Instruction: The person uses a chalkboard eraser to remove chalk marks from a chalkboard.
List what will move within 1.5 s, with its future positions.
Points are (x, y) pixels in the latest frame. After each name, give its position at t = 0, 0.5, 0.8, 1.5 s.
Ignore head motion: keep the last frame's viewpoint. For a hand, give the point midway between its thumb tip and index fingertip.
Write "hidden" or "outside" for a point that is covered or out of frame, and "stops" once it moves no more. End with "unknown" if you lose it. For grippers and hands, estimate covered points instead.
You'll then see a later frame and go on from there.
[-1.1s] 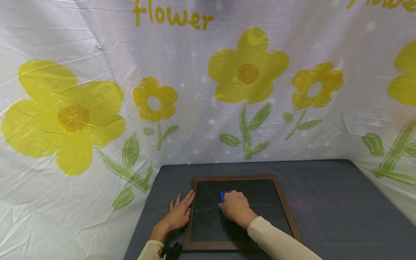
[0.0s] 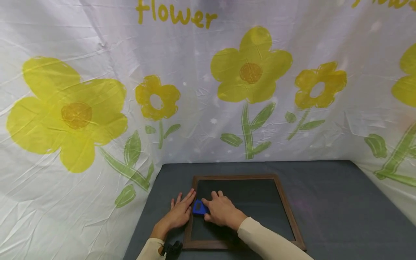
blue chalkboard eraser: (202, 208) (209, 219) (220, 206) (296, 183)
right hand: (199, 207) (205, 217) (217, 205) (291, 178)

